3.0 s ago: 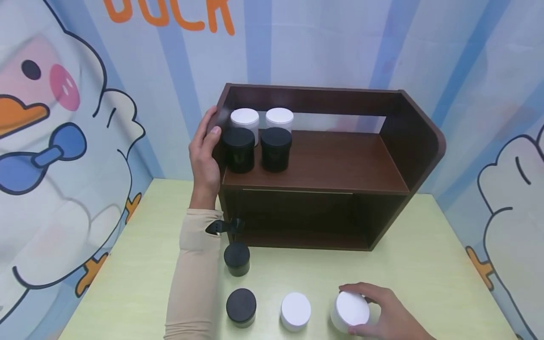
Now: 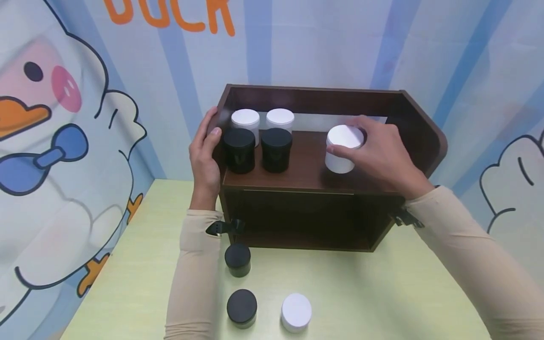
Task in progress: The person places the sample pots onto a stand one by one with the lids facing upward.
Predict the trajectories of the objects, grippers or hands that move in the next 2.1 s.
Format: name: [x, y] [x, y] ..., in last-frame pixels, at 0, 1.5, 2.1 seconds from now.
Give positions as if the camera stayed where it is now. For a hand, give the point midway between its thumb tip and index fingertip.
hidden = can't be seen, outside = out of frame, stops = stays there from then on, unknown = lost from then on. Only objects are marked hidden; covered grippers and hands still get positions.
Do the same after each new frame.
white sample pot: [343, 148] [320, 131] [316, 130]
right hand: [330, 140] [313, 123] [309, 122]

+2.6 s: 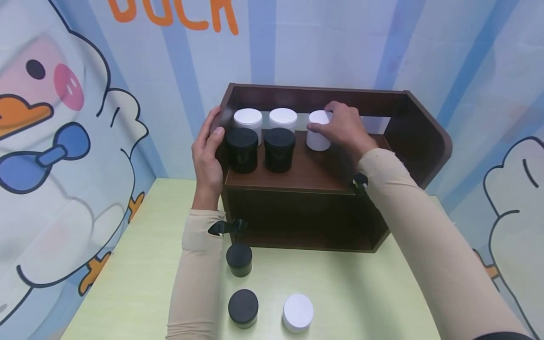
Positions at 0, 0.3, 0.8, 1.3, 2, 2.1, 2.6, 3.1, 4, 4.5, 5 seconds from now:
right hand: [314, 122] [315, 122] [320, 120] [332, 110] [323, 173] [322, 192] [314, 226] [300, 252] [290, 302] stops

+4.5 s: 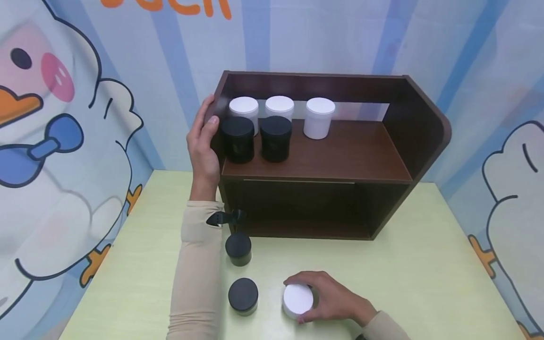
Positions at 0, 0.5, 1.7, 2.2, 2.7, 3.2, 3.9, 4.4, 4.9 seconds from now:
white sample pot: [298, 300] [296, 300] [303, 276] [308, 249] [313, 222] [319, 179] [321, 142] [317, 139] [315, 139]
right hand: [290, 292] [288, 291] [294, 267] [297, 242] [304, 216] [308, 172] [312, 133] [308, 131] [308, 132]

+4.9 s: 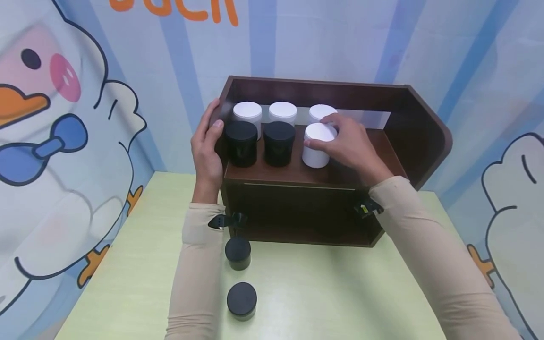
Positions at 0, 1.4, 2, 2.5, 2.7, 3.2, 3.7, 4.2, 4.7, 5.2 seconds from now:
black sample pot: [241, 301] [241, 301] [241, 301] [241, 301] [241, 301] [241, 301] [241, 299] [241, 300] [241, 300] [254, 286]
right hand: [310, 137] [337, 151] [308, 194] [275, 244] [266, 259] [249, 278] [242, 290] [239, 293] [240, 293] [250, 280]

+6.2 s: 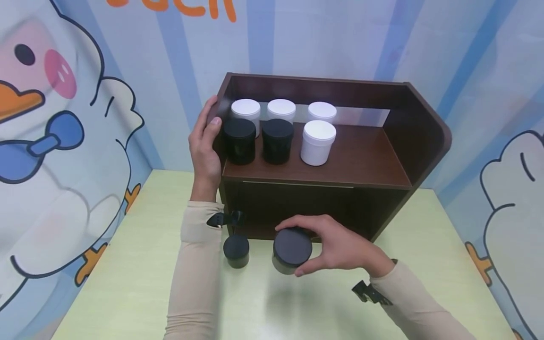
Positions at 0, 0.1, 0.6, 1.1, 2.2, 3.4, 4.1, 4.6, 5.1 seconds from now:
black sample pot: [292, 250] [293, 249] [307, 234] [314, 225] [326, 205] [353, 170] [359, 159] [360, 147] [358, 137]
right hand: [284, 245] [284, 244] [297, 231] [305, 219] [316, 199] [343, 163] [348, 149] [350, 137] [348, 127]

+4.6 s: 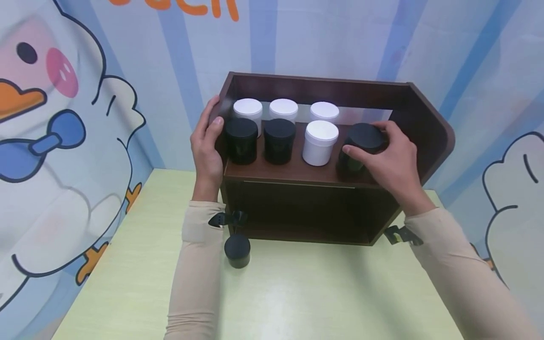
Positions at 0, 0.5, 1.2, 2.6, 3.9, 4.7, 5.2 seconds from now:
black sample pot: [362, 147] [360, 138] [358, 129] [358, 127] stops
right hand: [353, 137] [350, 128] [351, 120] [354, 118] [345, 116] [331, 151] [324, 160]

